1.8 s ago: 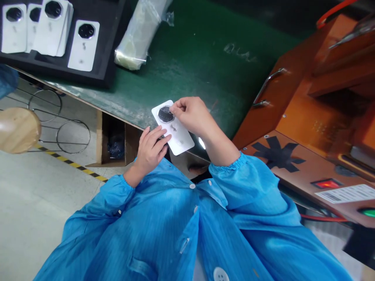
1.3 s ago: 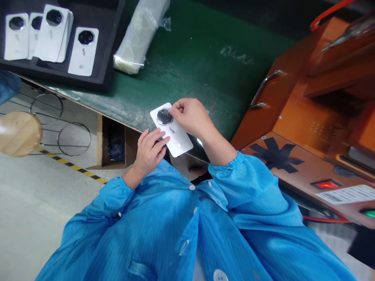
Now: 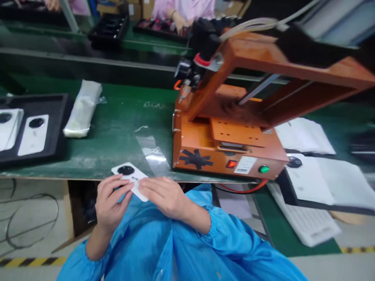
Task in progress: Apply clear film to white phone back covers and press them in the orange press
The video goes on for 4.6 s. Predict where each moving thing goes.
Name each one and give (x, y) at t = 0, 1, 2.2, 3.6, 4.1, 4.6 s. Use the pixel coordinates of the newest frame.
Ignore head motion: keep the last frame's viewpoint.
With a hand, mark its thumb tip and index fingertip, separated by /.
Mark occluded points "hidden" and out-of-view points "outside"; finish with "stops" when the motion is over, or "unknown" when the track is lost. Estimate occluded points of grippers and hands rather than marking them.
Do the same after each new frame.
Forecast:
white phone back cover: (132, 180) (278, 200) (281, 189) (223, 126) stops
white phone back cover: (232, 145) (232, 145) (242, 122) (181, 178) (182, 180) (197, 189)
left hand: (130, 188)/(131, 183) (224, 139)/(210, 138) (251, 122)/(238, 118) (186, 182)/(177, 189) (188, 185)/(180, 190) (194, 195)/(188, 200)
right hand: (150, 195)/(137, 190) (307, 229)/(321, 237) (294, 214)/(305, 218) (222, 133)/(218, 120) (222, 117)/(232, 109) (231, 113)/(235, 107)

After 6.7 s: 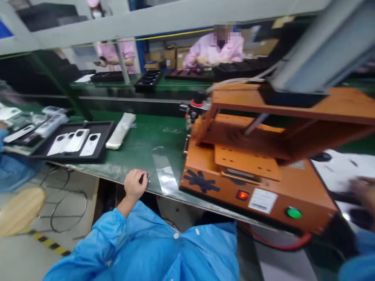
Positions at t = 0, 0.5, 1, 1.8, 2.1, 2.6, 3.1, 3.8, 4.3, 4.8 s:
white phone back cover: (90, 144) (90, 144) (87, 143) (133, 164) (132, 161) (133, 165) (133, 165) (133, 165) (137, 171) (146, 178)
left hand: (144, 173)/(145, 175) (104, 147)/(100, 149) (87, 138)/(83, 141) (138, 171)/(141, 164) (148, 165)/(149, 160) (162, 168)/(165, 160) (161, 167)/(162, 168) (168, 180)/(169, 160) (138, 192)/(139, 178) (151, 195)/(151, 184)

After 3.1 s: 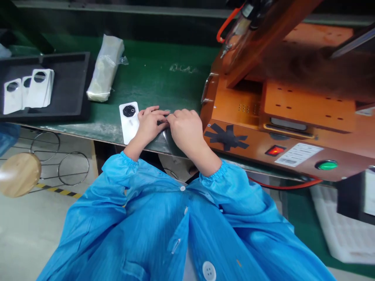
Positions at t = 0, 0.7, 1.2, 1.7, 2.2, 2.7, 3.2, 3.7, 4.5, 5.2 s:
white phone back cover: (288, 124) (288, 124) (288, 124) (288, 124) (288, 124) (288, 124) (288, 124) (288, 124) (288, 124) (300, 95)
white phone back cover: (130, 123) (130, 123) (137, 130) (148, 137) (149, 136) (149, 136) (148, 137) (146, 137) (256, 180) outside
clear film sheet: (167, 131) (175, 131) (180, 123) stops
left hand: (166, 122)/(167, 124) (175, 137)/(177, 114) (141, 153)/(140, 138) (157, 154)/(155, 144) (158, 156)/(156, 144) (158, 155)/(156, 145) (157, 155)/(155, 145) (155, 155)/(155, 144) (210, 121)/(209, 114) (320, 80)/(302, 76)
right hand: (172, 118)/(169, 122) (179, 130)/(179, 134) (157, 117)/(160, 124) (144, 120)/(144, 123) (144, 121)/(144, 125) (145, 121)/(145, 125) (145, 122)/(145, 125) (149, 123)/(146, 118) (278, 202)/(286, 205) outside

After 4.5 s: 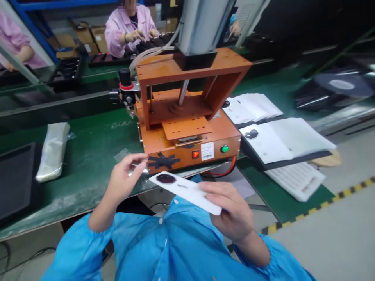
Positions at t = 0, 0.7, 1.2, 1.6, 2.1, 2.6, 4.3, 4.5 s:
white phone back cover: (187, 139) (186, 126) (171, 159) (159, 187) (174, 176) (172, 176) hidden hidden
white phone back cover: (185, 191) (238, 162) (203, 126) (186, 126) (190, 143) stops
left hand: (144, 163)/(145, 157) (183, 121)/(177, 121) unknown
right hand: (207, 198)/(203, 200) (250, 181)/(244, 179) (208, 136)/(197, 133) (194, 136)/(183, 132) (214, 138)/(207, 128) (232, 161)/(225, 147) unknown

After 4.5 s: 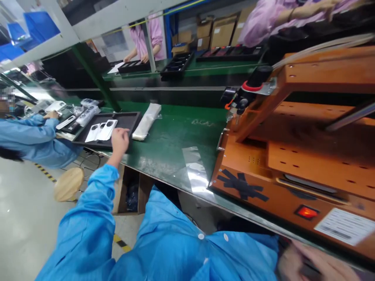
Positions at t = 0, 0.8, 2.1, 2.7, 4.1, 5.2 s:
white phone back cover: (107, 130) (158, 143) (159, 152) stops
clear film sheet: (195, 169) (195, 169) (195, 169) (179, 173) (117, 150) hidden
clear film piece: hidden hidden (201, 224) (195, 228) (186, 183) hidden
left hand: (128, 134)/(130, 132) (156, 152)/(156, 146) (179, 183)/(175, 200) (178, 166)/(181, 165) (116, 144)/(120, 141) (119, 155)/(120, 152)

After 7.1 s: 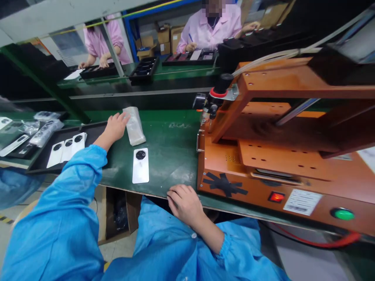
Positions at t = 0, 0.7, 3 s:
plastic-wrapped pack of films: (134, 126) (135, 128) (144, 128)
left hand: (127, 126)/(133, 119) (135, 143)/(136, 137) (137, 120)/(138, 124)
right hand: (170, 196)/(168, 196) (137, 140)/(142, 133) (142, 119)/(145, 119)

